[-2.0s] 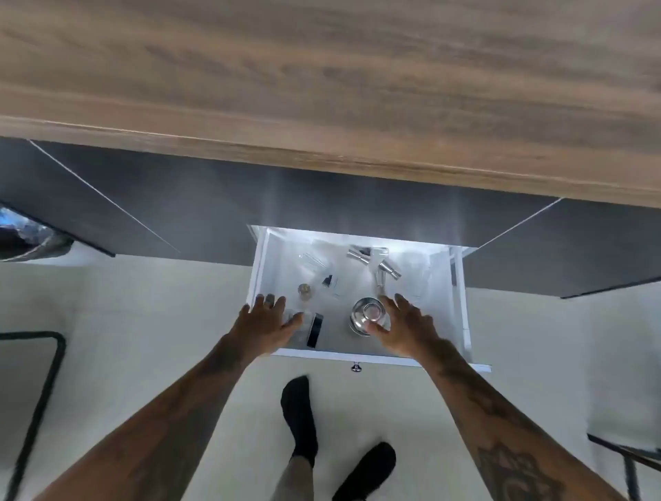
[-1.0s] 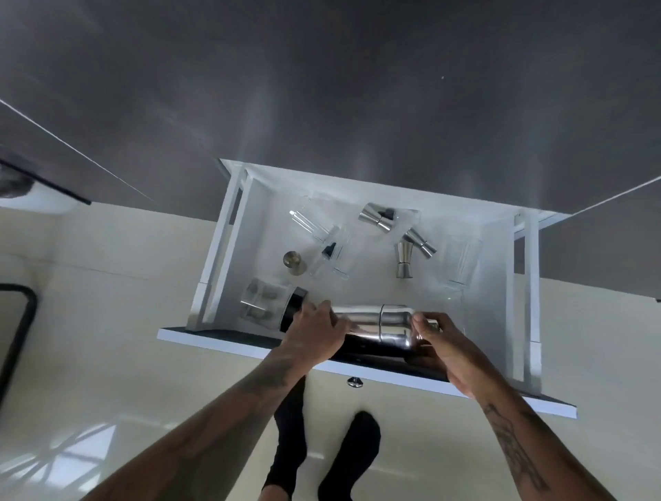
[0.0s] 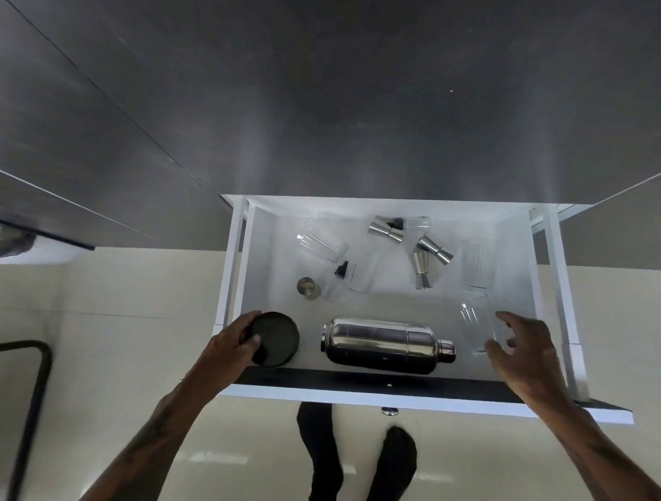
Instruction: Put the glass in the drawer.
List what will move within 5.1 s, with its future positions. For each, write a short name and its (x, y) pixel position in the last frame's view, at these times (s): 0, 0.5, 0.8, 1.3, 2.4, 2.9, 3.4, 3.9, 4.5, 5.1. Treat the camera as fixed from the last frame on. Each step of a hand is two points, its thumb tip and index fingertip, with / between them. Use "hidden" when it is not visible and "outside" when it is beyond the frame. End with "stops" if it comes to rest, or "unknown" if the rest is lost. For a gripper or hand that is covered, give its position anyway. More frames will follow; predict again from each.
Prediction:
steel cocktail shaker: (385, 345) (385, 345) (385, 345) (385, 345) (385, 345) (368, 329) (356, 318) (369, 320) (390, 336) (382, 328)
clear jar with black lid: (272, 339) (282, 333) (283, 330) (446, 323) (515, 353) (508, 354) stops
ribbed clear glass: (481, 323) (481, 323) (481, 323) (481, 323) (461, 325) (373, 308) (277, 321) (283, 325) (281, 329) (263, 331)
left hand: (257, 337)/(265, 314) (310, 349)/(282, 308) (308, 355)/(273, 307) (465, 360)/(430, 267) (466, 317)/(456, 317) (368, 304)/(362, 296) (292, 337)/(269, 307) (301, 344)/(276, 306) (298, 339)/(270, 313) (281, 340)/(269, 306)
right hand: (488, 345)/(496, 316) (467, 352)/(494, 299) (468, 353)/(492, 300) (473, 347)/(484, 306) (524, 361)/(554, 323) (370, 333)/(389, 289) (372, 352)/(358, 291) (398, 367)/(391, 302) (426, 369)/(406, 312) (375, 282)/(408, 278)

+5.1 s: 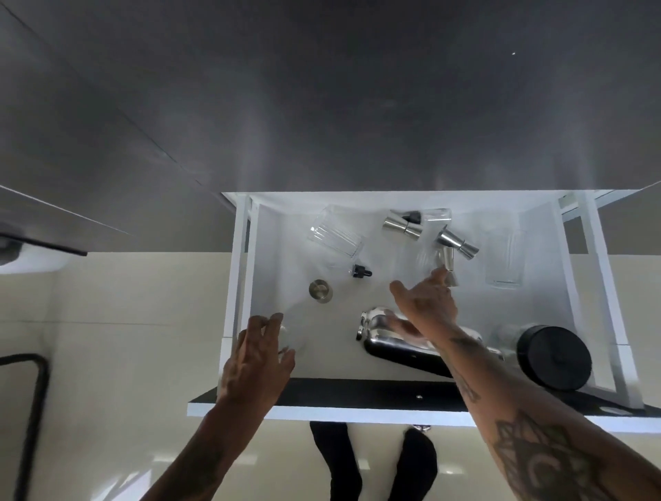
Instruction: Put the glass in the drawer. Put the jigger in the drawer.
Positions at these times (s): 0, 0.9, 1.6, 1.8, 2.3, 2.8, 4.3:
ribbed clear glass: (277, 341) (276, 360) stops
ribbed clear glass: (406, 271) (325, 360) stops
ribbed clear glass: (337, 233) (337, 233) (325, 227) (354, 232) (244, 317) (273, 308) (282, 316)
ribbed clear glass: (504, 256) (504, 256) (504, 256) (512, 241) (356, 315) (325, 316) (320, 316)
left hand: (298, 350)/(282, 313) (281, 375)/(281, 336) (345, 242)/(361, 225) (339, 240)/(357, 212) (266, 338)/(245, 287) (290, 330)/(273, 285) (391, 311)/(385, 312)
right hand: (396, 283)/(431, 276) (327, 372)/(312, 331) (489, 270)/(527, 254) (499, 260)/(534, 242) (361, 328)/(360, 291) (319, 323)/(319, 287) (421, 320)/(425, 302)

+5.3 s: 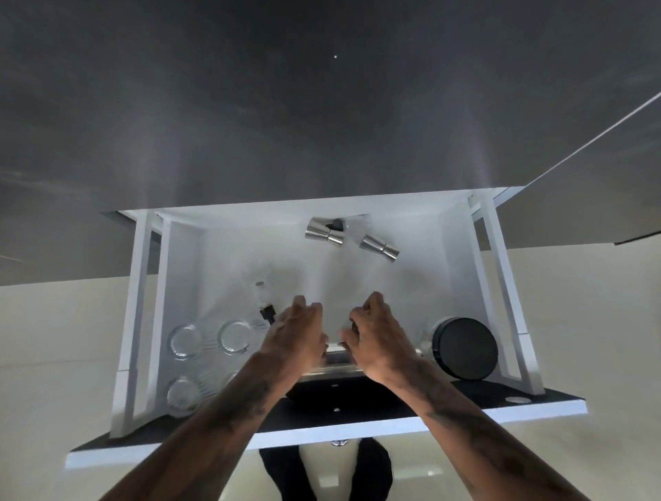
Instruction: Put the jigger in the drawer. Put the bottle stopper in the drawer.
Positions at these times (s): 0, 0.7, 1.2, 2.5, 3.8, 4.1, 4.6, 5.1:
steel jigger: (318, 333) (302, 336) stops
steel jigger: (324, 232) (321, 231) (355, 298) (328, 306) (326, 334) stops
steel jigger: (380, 247) (383, 253) (381, 310) (380, 328) stops
small clear bottle with black stopper: (264, 303) (264, 303) (264, 303) (264, 303) (263, 298) (301, 292) (311, 319) (309, 319)
small clear bottle with black stopper: (346, 224) (346, 224) (346, 224) (346, 224) (346, 224) (346, 224) (349, 245) (340, 294)
left hand: (323, 331)/(319, 317) (323, 252)/(335, 227) (338, 302)/(348, 275) (332, 324)/(338, 295) (268, 307)/(266, 294) (310, 308)/(309, 292) (316, 328)/(323, 304) (316, 333)/(322, 297)
right hand: (341, 321)/(351, 318) (391, 269)/(394, 258) (374, 310)/(368, 294) (371, 328)/(367, 310) (450, 321)/(441, 311) (388, 265)/(386, 245) (356, 258)/(341, 222) (338, 301)/(332, 287)

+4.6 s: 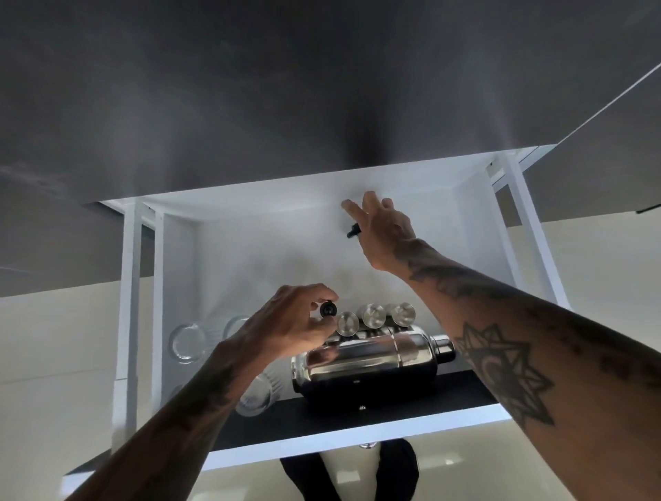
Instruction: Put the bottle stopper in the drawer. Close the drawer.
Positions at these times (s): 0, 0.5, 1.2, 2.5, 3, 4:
white drawer with dark front: (341, 307) (341, 307) (341, 307) (341, 307) (343, 297) (326, 202)
small clear bottle with black stopper: (326, 309) (325, 309) (328, 313) (326, 375) (326, 375) hidden
small clear bottle with black stopper: (359, 228) (356, 280) (359, 307) (361, 348) (361, 348) hidden
left hand: (331, 319)/(337, 293) (332, 324)/(336, 285) (345, 319)/(329, 279) (335, 415)/(311, 379) (321, 429)/(307, 393) (314, 271)/(293, 195)
right hand: (369, 241)/(350, 203) (354, 288)/(346, 273) (353, 324)/(346, 279) (345, 355)/(355, 327) (368, 413)/(365, 367) (342, 261)/(345, 197)

